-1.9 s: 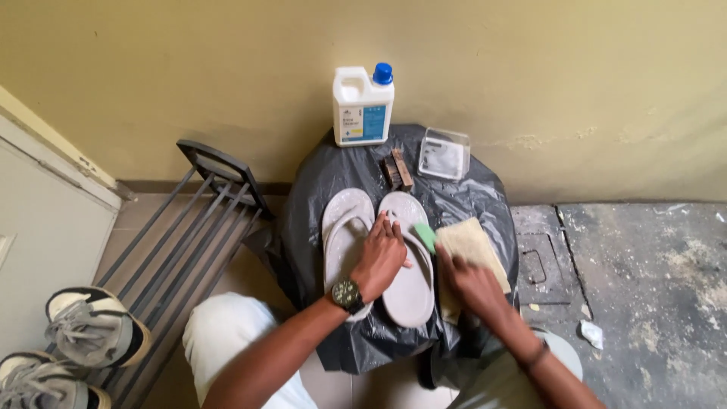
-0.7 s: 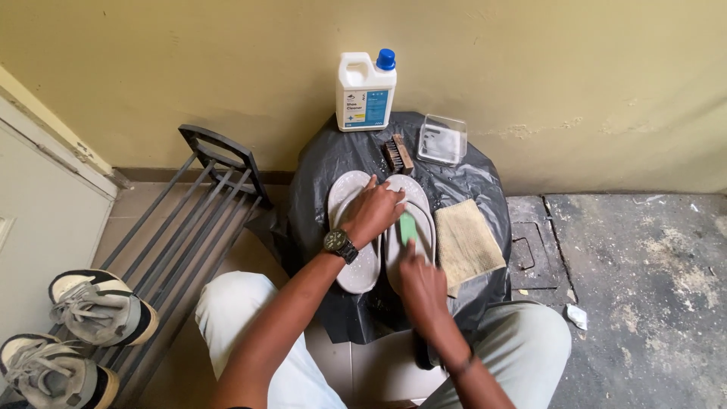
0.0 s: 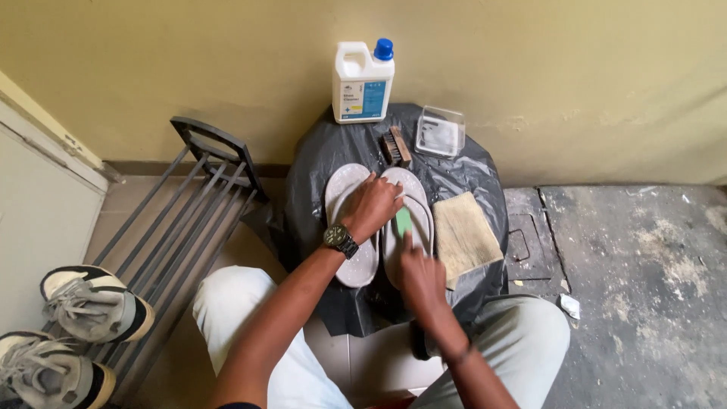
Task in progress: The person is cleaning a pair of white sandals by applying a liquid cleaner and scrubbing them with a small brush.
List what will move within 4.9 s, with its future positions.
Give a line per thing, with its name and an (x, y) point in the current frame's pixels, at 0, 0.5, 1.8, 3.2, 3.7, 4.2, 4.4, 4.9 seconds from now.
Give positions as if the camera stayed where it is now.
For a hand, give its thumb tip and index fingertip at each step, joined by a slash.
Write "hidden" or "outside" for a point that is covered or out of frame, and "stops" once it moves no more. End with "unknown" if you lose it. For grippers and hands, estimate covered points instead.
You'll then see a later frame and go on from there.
green scrubbing brush: (406, 231) (418, 242) (396, 257) (431, 221) (412, 205) (409, 202) (426, 224) (467, 268)
left hand: (400, 200)/(402, 188) (400, 196)/(399, 192) (400, 199)/(398, 194) (394, 200)/(392, 188) (392, 199)/(391, 191) (391, 201)/(392, 202) (389, 201)/(390, 202) (387, 198)/(432, 206)
right hand: (411, 261)/(411, 233) (423, 266)/(423, 242) (401, 294)/(400, 260) (439, 250)/(434, 226) (423, 230)/(416, 210) (422, 227)/(412, 207) (441, 253)/(432, 226) (469, 305)/(473, 276)

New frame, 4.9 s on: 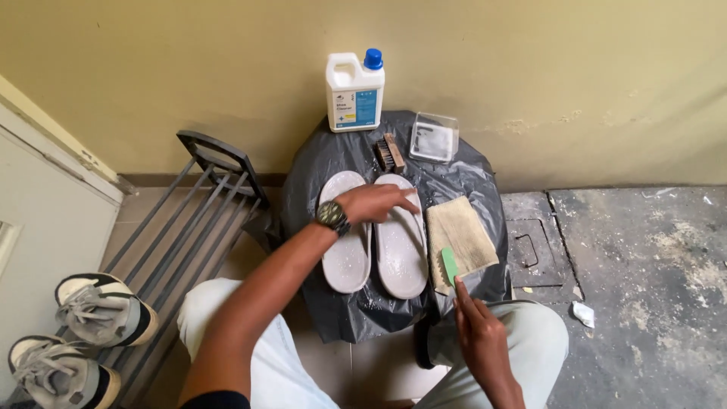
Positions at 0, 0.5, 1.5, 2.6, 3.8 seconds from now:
green scrubbing brush: (453, 274) (491, 297) (434, 261) (431, 234) (425, 214)
left hand: (373, 205)/(418, 212) (389, 196)/(415, 204) (417, 247)/(384, 222) (395, 242)/(392, 233) (399, 246)/(397, 232)
right hand: (455, 310)/(458, 281) (491, 336)/(499, 306) (438, 292)/(436, 264) (429, 270)/(434, 237) (436, 246)/(430, 215)

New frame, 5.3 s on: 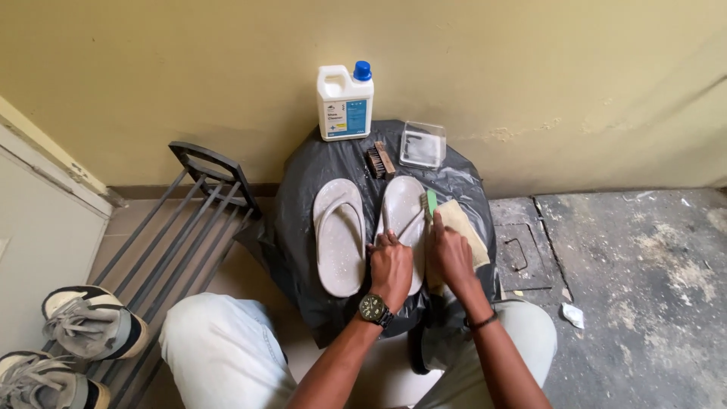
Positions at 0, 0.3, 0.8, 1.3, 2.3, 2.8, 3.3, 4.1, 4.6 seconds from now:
green scrubbing brush: (433, 209) (429, 245) (426, 265) (421, 272) (421, 267) (419, 271) (418, 269) (511, 276) (473, 194)
white flip-flop sandal: (402, 232) (402, 232) (401, 234) (401, 232) (402, 232) (401, 232) (401, 231) (418, 240) (425, 236)
left hand: (396, 249)/(391, 236) (396, 250)/(393, 236) (398, 250)/(398, 250) (398, 249)/(398, 256) (414, 247)/(394, 251) (415, 247)/(388, 233) (412, 245)/(379, 226) (423, 257)/(433, 251) (389, 222)/(424, 222)
right hand: (434, 232)/(436, 215) (426, 279)/(432, 248) (434, 304)/(430, 265) (432, 308)/(424, 274) (442, 307)/(425, 266) (437, 308)/(424, 271) (431, 304)/(424, 270) (514, 304)/(525, 276) (476, 213)/(477, 196)

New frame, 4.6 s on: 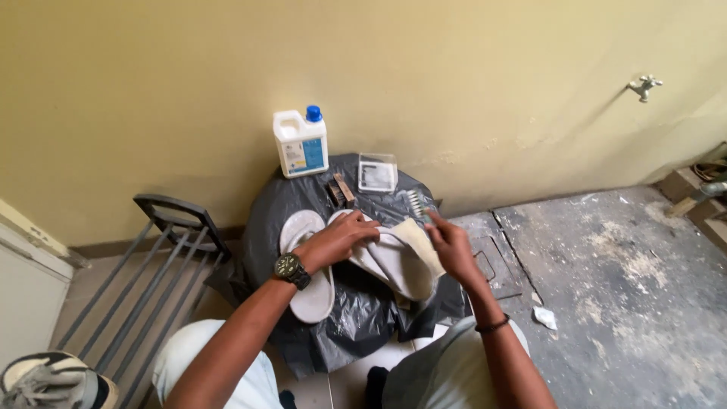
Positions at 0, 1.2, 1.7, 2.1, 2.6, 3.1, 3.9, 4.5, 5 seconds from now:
green scrubbing brush: (421, 212) (403, 230) (398, 230) (371, 255) (370, 282) stops
white flip-flop sandal: (384, 256) (362, 255) stops
left hand: (348, 245)/(378, 241) (319, 228)/(350, 231) (319, 221)/(326, 211) (355, 249)/(332, 223) (335, 244)/(336, 217) (336, 246)/(335, 219) (338, 247)/(335, 220) (342, 258)/(325, 246) (342, 259)/(330, 251)
right hand: (425, 229)/(426, 213) (405, 243)/(405, 232) (404, 246)/(403, 234) (377, 276)/(372, 265) (386, 313)/(373, 281) (377, 319)/(371, 288) stops

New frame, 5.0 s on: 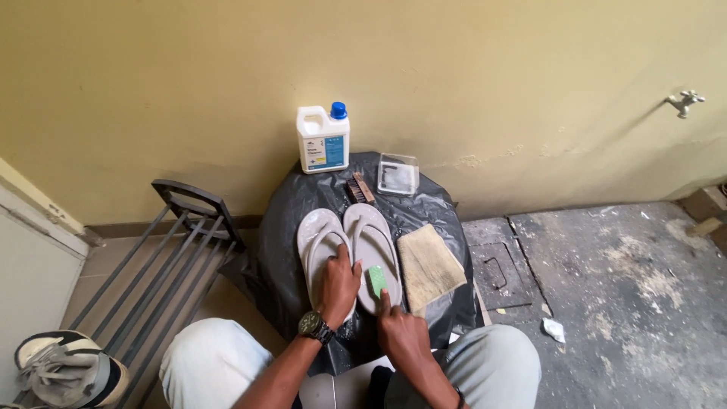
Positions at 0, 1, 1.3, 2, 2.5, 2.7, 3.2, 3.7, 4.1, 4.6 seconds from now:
green scrubbing brush: (379, 287) (378, 276) (394, 279) (387, 196) (377, 191) (375, 188) stops
right hand: (390, 320)/(385, 288) (383, 310)/(383, 280) (408, 297)/(405, 287) (396, 204)/(400, 213) (386, 198)/(387, 199) (384, 197)/(385, 204) (385, 200)/(386, 199) (388, 206)/(388, 204) (388, 208)/(388, 205) (363, 255)/(362, 253)

